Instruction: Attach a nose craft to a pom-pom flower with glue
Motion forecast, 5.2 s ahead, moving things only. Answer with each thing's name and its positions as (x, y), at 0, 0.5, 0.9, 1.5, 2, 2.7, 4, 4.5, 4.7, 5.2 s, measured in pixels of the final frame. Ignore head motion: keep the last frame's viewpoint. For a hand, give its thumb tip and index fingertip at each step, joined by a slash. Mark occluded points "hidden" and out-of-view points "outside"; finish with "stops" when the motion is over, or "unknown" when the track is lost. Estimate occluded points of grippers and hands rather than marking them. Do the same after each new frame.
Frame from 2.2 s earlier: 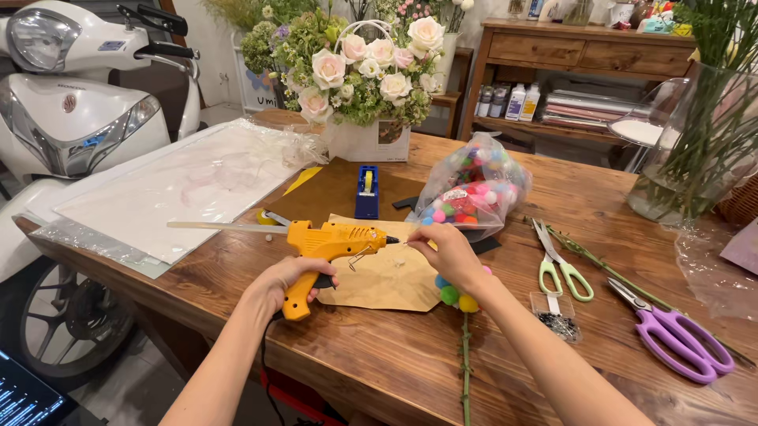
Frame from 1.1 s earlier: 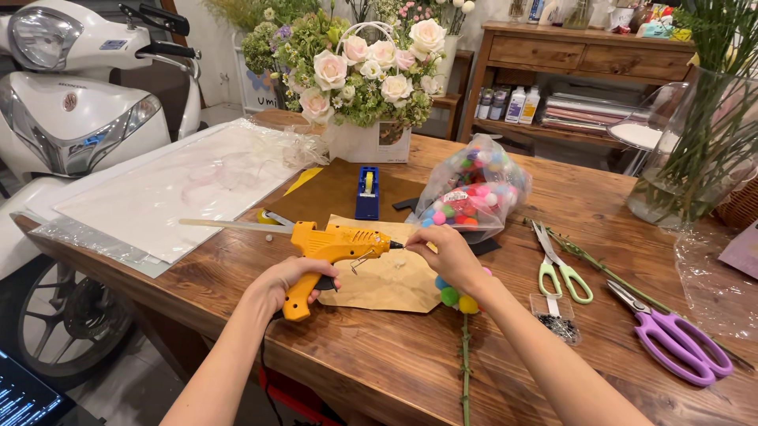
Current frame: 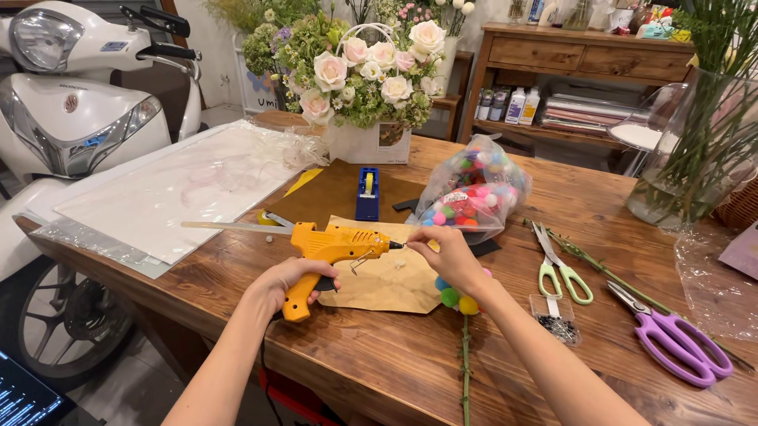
yellow hot glue gun: (328, 248) (316, 239) (316, 248) stops
rainbow pom-pom flower on a stem: (457, 297) (457, 297) (457, 297) (457, 297) (457, 297) (457, 297) (466, 288) (462, 281) (460, 274) (463, 264)
tiny black nose piece: (405, 245) (424, 232) (456, 231) (461, 231) (463, 229) (468, 232) hidden hidden hidden hidden
left hand: (339, 278)/(336, 272) (334, 261)/(322, 261) (310, 249)/(292, 254) (457, 238)/(458, 235) (460, 236)/(463, 236) (443, 212)/(438, 218) (445, 252)/(436, 268) (457, 243)/(450, 264) (448, 238)/(447, 251) (455, 232)/(455, 243)
right hand: (407, 245)/(406, 243) (427, 235)/(424, 230) (460, 230)/(456, 232) (465, 235)/(462, 231) (464, 236)/(462, 232) (469, 235)/(468, 232) (493, 277)/(498, 290) (482, 267)/(486, 277) (481, 270)/(482, 279) (476, 264)/(489, 282)

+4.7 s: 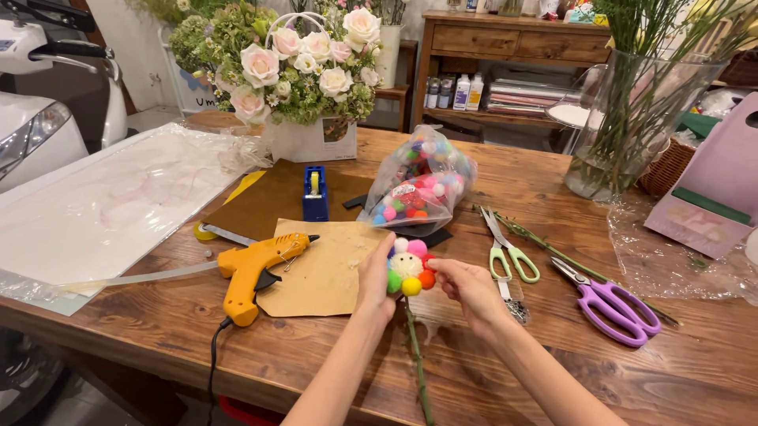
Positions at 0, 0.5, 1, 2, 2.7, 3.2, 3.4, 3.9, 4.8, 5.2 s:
rainbow pom-pom flower on a stem: (409, 267) (410, 257) (413, 256) (414, 258) (416, 260) (416, 267) (417, 267) (418, 266) (420, 267) (430, 269)
left hand: (394, 232)/(395, 245) (400, 225)/(402, 236) (402, 226)/(403, 236) (423, 254)/(406, 236) (425, 254)/(406, 237) (400, 237)/(408, 244) (403, 236)/(411, 243) (404, 235)/(413, 242) (404, 236)/(415, 243) (419, 238)/(422, 245)
right hand: (429, 261)/(431, 270) (422, 256)/(436, 273) (419, 258)/(436, 271) (423, 260)/(439, 271) (439, 241)/(458, 242) (412, 262)/(416, 247) (415, 265)/(418, 250) (416, 258)/(418, 248) (452, 237)/(440, 235) (465, 243)/(436, 253)

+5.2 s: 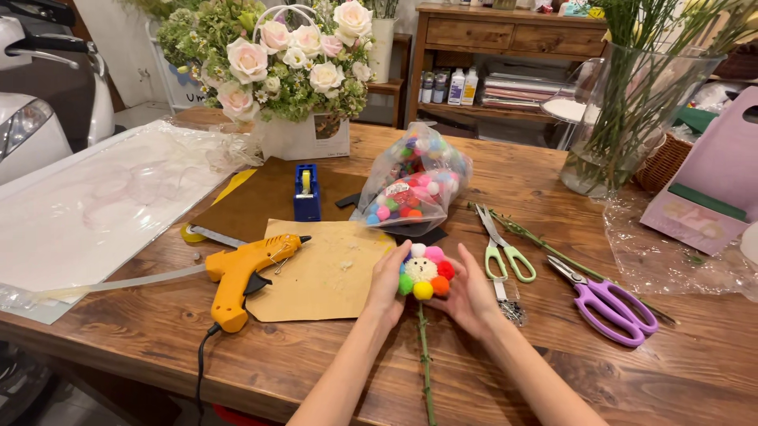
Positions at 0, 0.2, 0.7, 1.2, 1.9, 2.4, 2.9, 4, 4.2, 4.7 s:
left hand: (412, 240)/(416, 246) (419, 240)/(419, 240) (429, 228)/(432, 230) (442, 248)/(444, 247) (436, 265)/(437, 259) (434, 260)/(434, 255) (429, 239)/(431, 243) (381, 234)/(376, 223) (414, 262)/(413, 252) (422, 281)/(425, 274)
right hand: (458, 244)/(429, 254) (468, 243)/(421, 259) (464, 245)/(421, 261) (450, 254)/(425, 259) (430, 272)/(426, 266) (432, 269)/(429, 267) (425, 266)/(424, 258) (443, 257)/(426, 261) (440, 266)/(427, 269) (433, 274)/(430, 271)

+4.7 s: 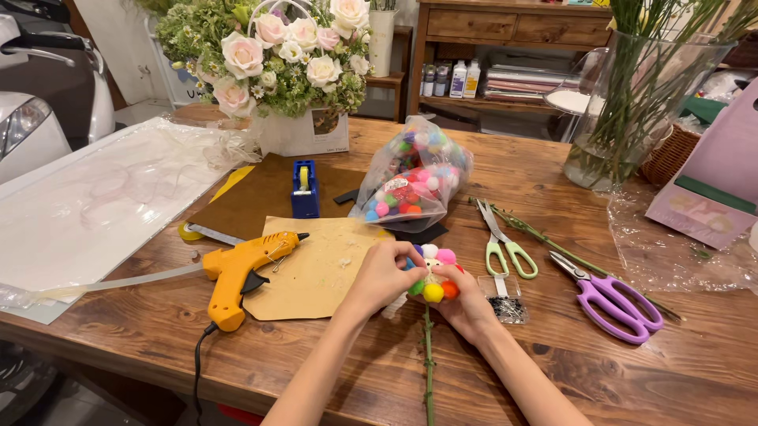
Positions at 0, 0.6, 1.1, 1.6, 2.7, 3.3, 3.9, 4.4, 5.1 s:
rainbow pom-pom flower on a stem: (432, 272) (433, 273) (432, 273) (430, 271) (447, 244) (443, 246) (442, 247) (444, 252) (417, 267)
tiny black nose piece: hidden hidden hidden (430, 274) (449, 250) hidden hidden hidden hidden
left hand: (422, 274)/(425, 267) (432, 266)/(424, 265) (429, 262)/(422, 262) (412, 223)/(410, 228) (415, 206)/(406, 187) (449, 253)/(426, 200) (451, 248)/(432, 202) (408, 229)/(413, 224) (328, 218)/(372, 213)
right hand: (433, 267)/(431, 264) (427, 270)/(430, 263) (437, 265)/(430, 262) (451, 251)/(430, 257) (468, 223)/(447, 216) (474, 220)/(446, 220) (474, 218)/(444, 221) (480, 216)/(441, 226) (434, 242)/(424, 241)

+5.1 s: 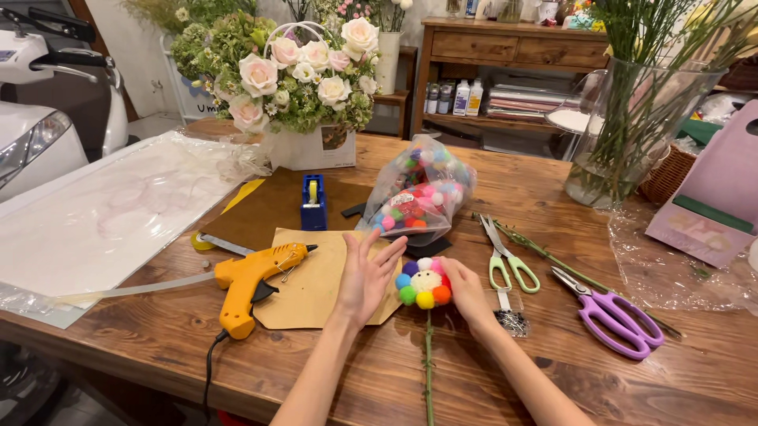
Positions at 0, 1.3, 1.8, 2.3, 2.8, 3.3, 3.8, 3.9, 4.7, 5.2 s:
left hand: (340, 232)/(381, 227) (347, 226)/(390, 218) (355, 218)/(391, 216) (352, 216)/(385, 217) (349, 215)/(387, 215) (354, 218)/(386, 212) (424, 237)/(427, 249) (431, 243)/(430, 252) (430, 250)/(428, 246) (426, 244)/(431, 246)
right hand: (442, 256)/(431, 256) (413, 255)/(414, 255) (418, 256)/(417, 253) (418, 255)/(419, 252) (419, 252)/(421, 253) (417, 253)/(417, 250) (433, 248)/(433, 252) (433, 251)/(433, 252) (426, 254)/(427, 248) (433, 250)/(429, 251)

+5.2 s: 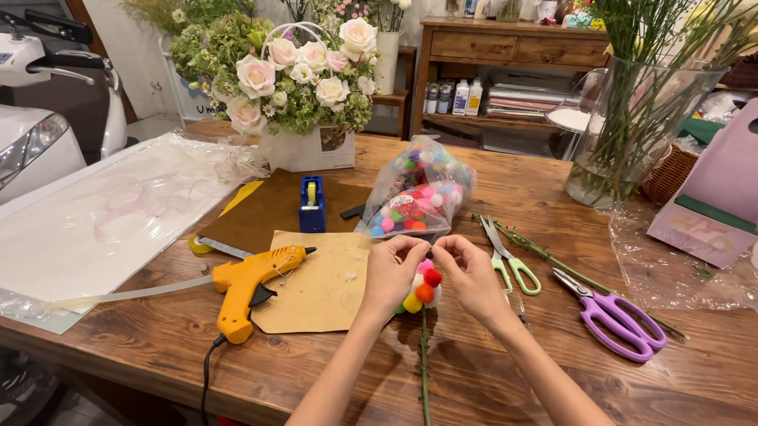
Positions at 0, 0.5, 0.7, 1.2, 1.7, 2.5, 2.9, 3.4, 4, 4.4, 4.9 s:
tiny black nose piece: (430, 247) hidden hidden hidden hidden (432, 251) (430, 253) (427, 265) (421, 264) stops
left hand: (426, 244)/(432, 245) (424, 246)/(425, 244) (429, 252)/(430, 252) (429, 252)/(433, 253) (416, 246)/(418, 252) (429, 257)/(431, 248) (414, 244)/(417, 246) (375, 256)/(372, 237) (423, 258)/(420, 265) stops
right hand: (433, 250)/(429, 251) (437, 247)/(432, 249) (435, 247)/(432, 250) (437, 250)/(434, 252) (440, 249)/(435, 251) (434, 253)/(427, 255) (432, 254)/(424, 255) (430, 266)/(425, 265) (426, 268)/(421, 269) stops

